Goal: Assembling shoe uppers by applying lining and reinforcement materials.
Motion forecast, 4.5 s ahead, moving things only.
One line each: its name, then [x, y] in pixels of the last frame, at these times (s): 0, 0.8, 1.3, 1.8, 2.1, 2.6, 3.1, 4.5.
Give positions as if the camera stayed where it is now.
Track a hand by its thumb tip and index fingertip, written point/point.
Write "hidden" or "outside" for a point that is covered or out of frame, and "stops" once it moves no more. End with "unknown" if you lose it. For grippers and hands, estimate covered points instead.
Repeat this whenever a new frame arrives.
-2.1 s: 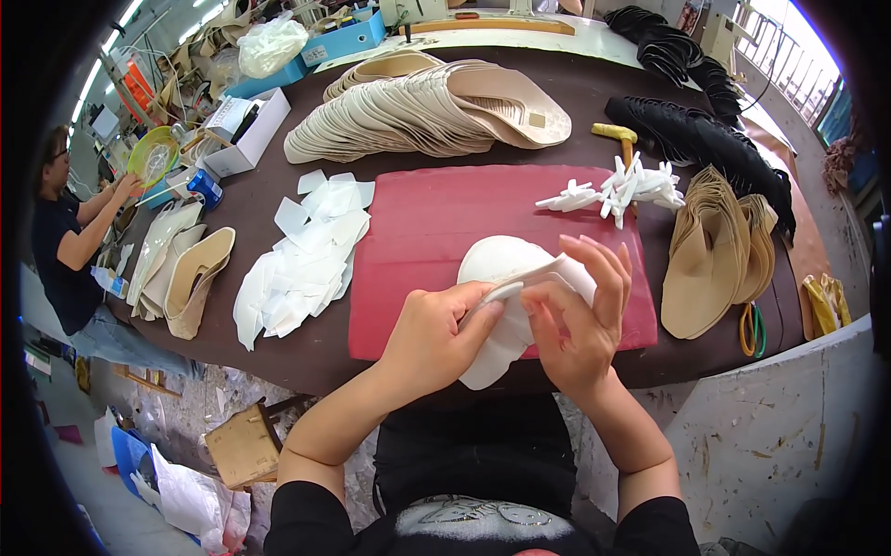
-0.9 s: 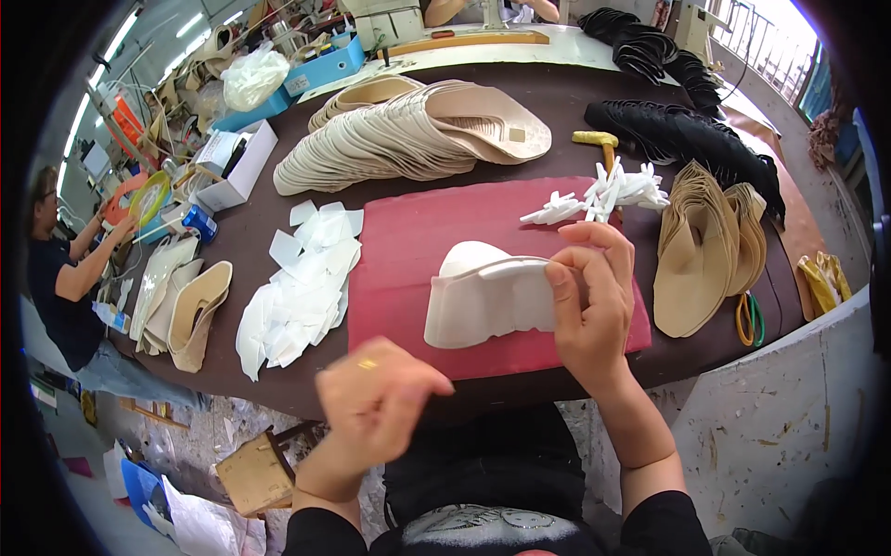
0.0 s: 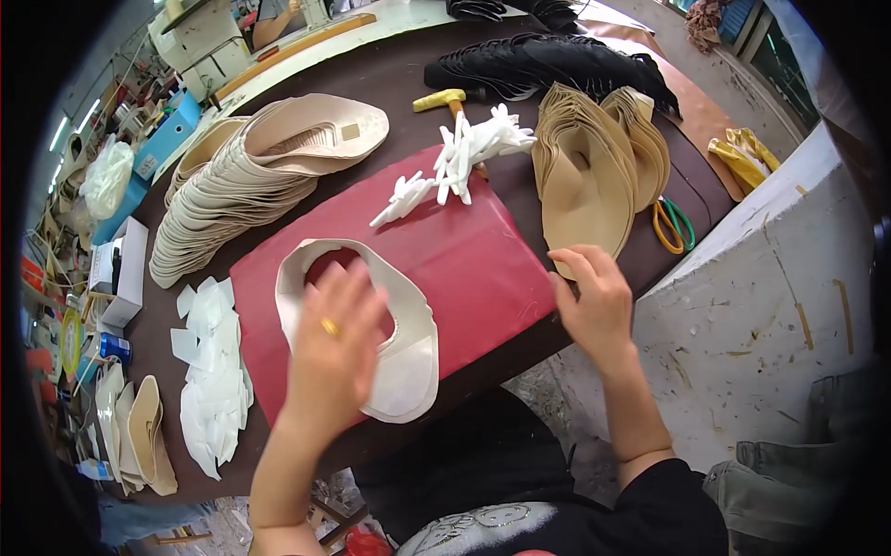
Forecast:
cream shoe upper: [383, 327] [383, 327] [383, 327] [383, 327] [383, 327] [383, 327] [325, 383] [304, 390]
tan shoe lining: [585, 195] [606, 236] [377, 368] [384, 367] [386, 369] [385, 366] [377, 353] [333, 353]
left hand: [379, 344]/[383, 292] [525, 231]/[517, 229] [316, 414]/[294, 396] [320, 416]/[305, 402] [321, 418]/[308, 407] [322, 419]/[308, 412] [411, 441]/[385, 409] [376, 403]/[364, 373]
right hand: [559, 266]/[558, 252] [641, 240]/[645, 237] [393, 388]/[383, 357] [393, 389]/[388, 373] [393, 393]/[388, 377] [392, 395]/[390, 379] [390, 373]/[375, 352] [356, 320]/[336, 309]

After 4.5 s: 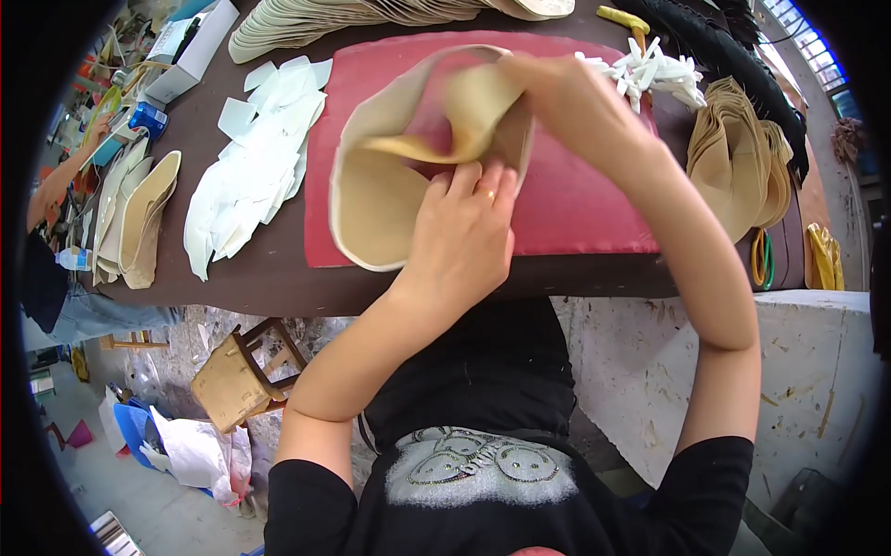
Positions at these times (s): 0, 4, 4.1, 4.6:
cream shoe upper: [411, 160] [572, 115] [562, 121] [431, 161]
tan shoe lining: [425, 160] [617, 116] [611, 127] [472, 174]
left hand: [502, 213]/[513, 167] [524, 148]/[518, 141] [494, 155]/[493, 147] [363, 232]/[383, 184]
right hand: [536, 107]/[518, 84] [621, 173]/[635, 176] [622, 181]/[635, 175] [512, 227]/[488, 176]

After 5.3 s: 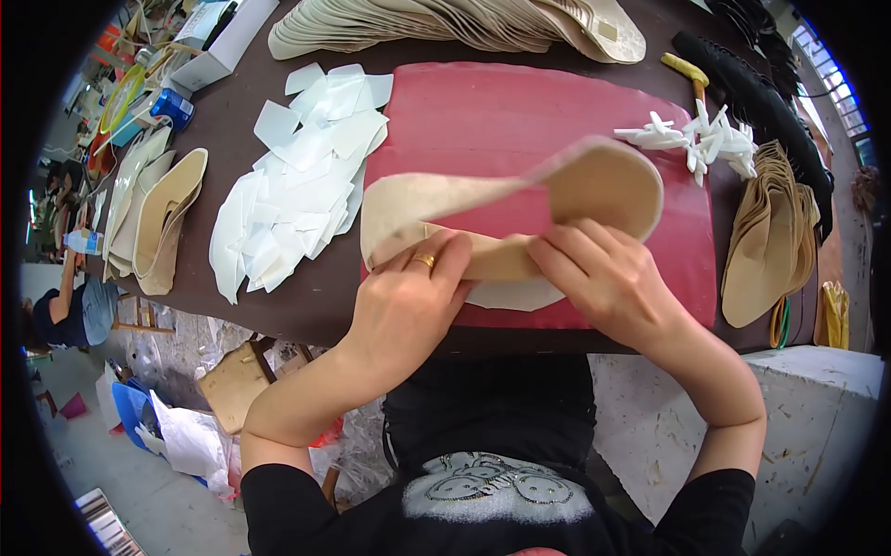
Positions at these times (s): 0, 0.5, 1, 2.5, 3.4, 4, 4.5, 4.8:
cream shoe upper: [494, 208] [496, 246] [518, 207] [521, 160] [432, 134] [441, 153] [452, 208] [467, 217]
tan shoe lining: [543, 229] [593, 243] [556, 234] [527, 153] [475, 153] [483, 180] [477, 239] [488, 258]
left hand: [452, 280]/[450, 236] [448, 328]/[456, 275] [481, 306]/[479, 242] [428, 301]/[446, 282] [395, 227]/[415, 162] [421, 282]/[432, 201] [458, 329]/[454, 283] [466, 354]/[451, 335]
right hand: [547, 268]/[534, 246] [556, 324]/[545, 276] [523, 319]/[534, 248] [530, 301]/[510, 274] [512, 283]/[520, 233] [510, 309]/[526, 290] [514, 336]/[523, 312] [534, 342]/[534, 316]

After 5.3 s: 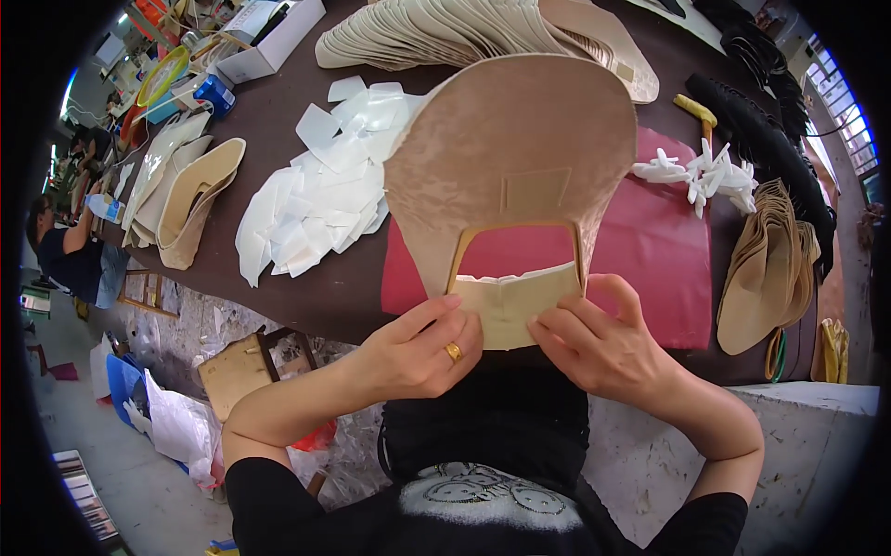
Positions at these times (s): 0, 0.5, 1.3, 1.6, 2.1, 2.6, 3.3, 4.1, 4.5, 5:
cream shoe upper: [508, 181] [509, 184] [460, 209] [450, 227] [430, 219] [463, 222] [587, 338] [613, 174] [619, 202] [630, 215]
tan shoe lining: [512, 299] [513, 298] [452, 307] [448, 314] [437, 314] [502, 240] [534, 231] [643, 172] [650, 202] [663, 215]
left hand: [463, 333]/[479, 327] [478, 333]/[492, 319] [461, 343]/[466, 333] [454, 347]/[456, 338] [443, 351]/[446, 342] [431, 308]/[415, 266] [489, 336]/[504, 332] [506, 191]/[503, 145] [535, 228]/[521, 163] [534, 230]/[513, 177]
right hand: [557, 328]/[545, 325] [558, 331]/[540, 318] [491, 308]/[478, 291] [479, 300]/[470, 286] [459, 334]/[443, 312] [500, 331]/[497, 312] [574, 330]/[559, 302] [539, 203]/[526, 191] [540, 207]/[525, 217] [549, 232]/[538, 231]

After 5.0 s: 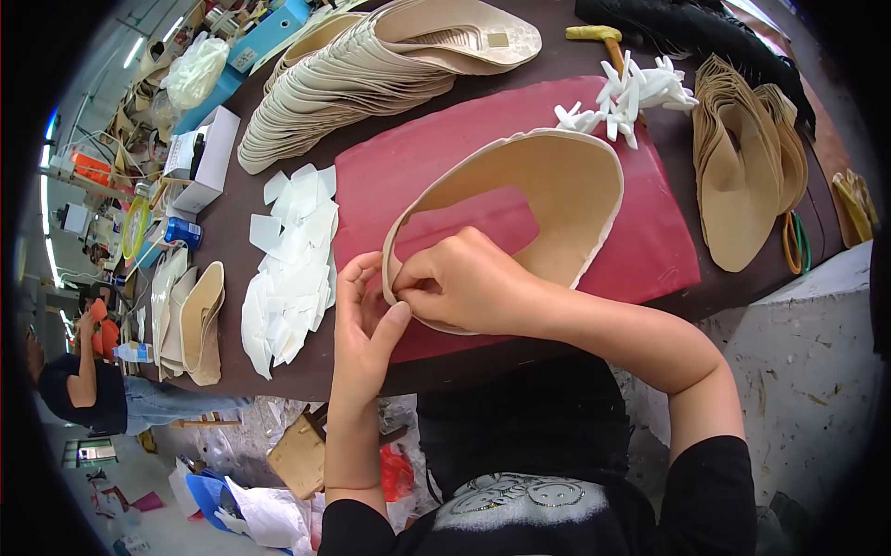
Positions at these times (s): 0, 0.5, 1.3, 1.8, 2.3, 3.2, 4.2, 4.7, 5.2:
cream shoe upper: [504, 229] [486, 235] [475, 235] [463, 246] [386, 298] [375, 287] [373, 299] [381, 307] [373, 312]
tan shoe lining: [543, 208] [515, 212] [507, 208] [496, 214] [494, 226] [485, 241] [484, 248] [494, 249] [485, 246]
left hand: [404, 298]/[378, 255] [399, 296]/[377, 278] [370, 288]/[378, 283] [376, 310]/[374, 296] [339, 317]/[307, 293] [467, 341]/[459, 324] [460, 334]/[456, 327] [468, 335]/[463, 331] [466, 339]/[452, 336]
right hand: [417, 295]/[413, 294] [432, 282]/[435, 279] [392, 310]/[418, 311] [398, 308]/[412, 311] [577, 185]/[584, 194] [498, 263]/[491, 260] [502, 263]/[498, 268] [517, 266]/[512, 267] [513, 270]/[512, 259]

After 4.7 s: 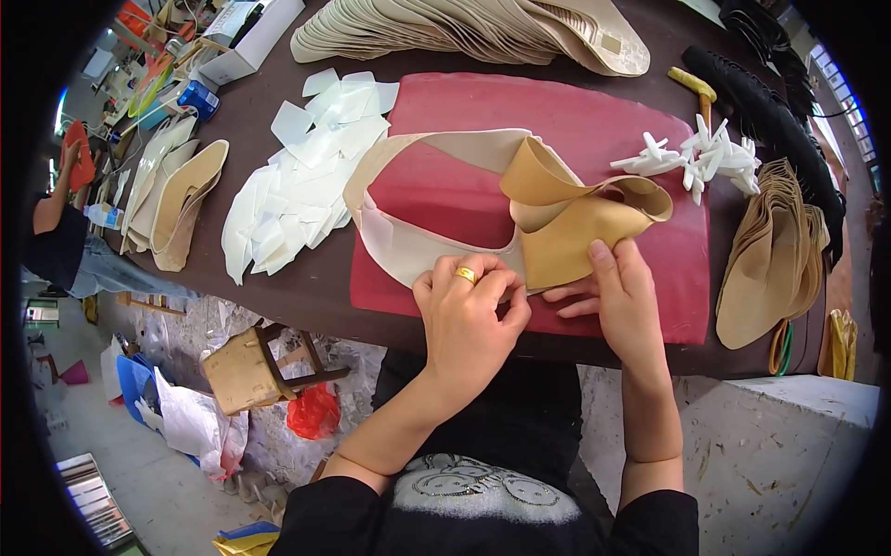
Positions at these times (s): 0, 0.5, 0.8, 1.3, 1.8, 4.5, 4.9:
cream shoe upper: [445, 225] [441, 226] [409, 238] [431, 225] [429, 230] [451, 346] [451, 346]
tan shoe lining: [578, 215] [573, 208] [560, 221] [549, 180] [577, 115] [505, 227] [471, 257]
left hand: [515, 292]/[514, 285] [517, 296]/[506, 286] [508, 294]/[498, 288] [530, 305]/[531, 263] [509, 311]/[513, 268] [443, 216]/[458, 179] [421, 284]/[412, 236]
right hand: [598, 241]/[584, 241] [595, 243]/[590, 232] [568, 265]/[572, 244] [584, 198]/[577, 190] [631, 49]/[634, 50] [619, 202]/[609, 173] [527, 282]/[533, 236]

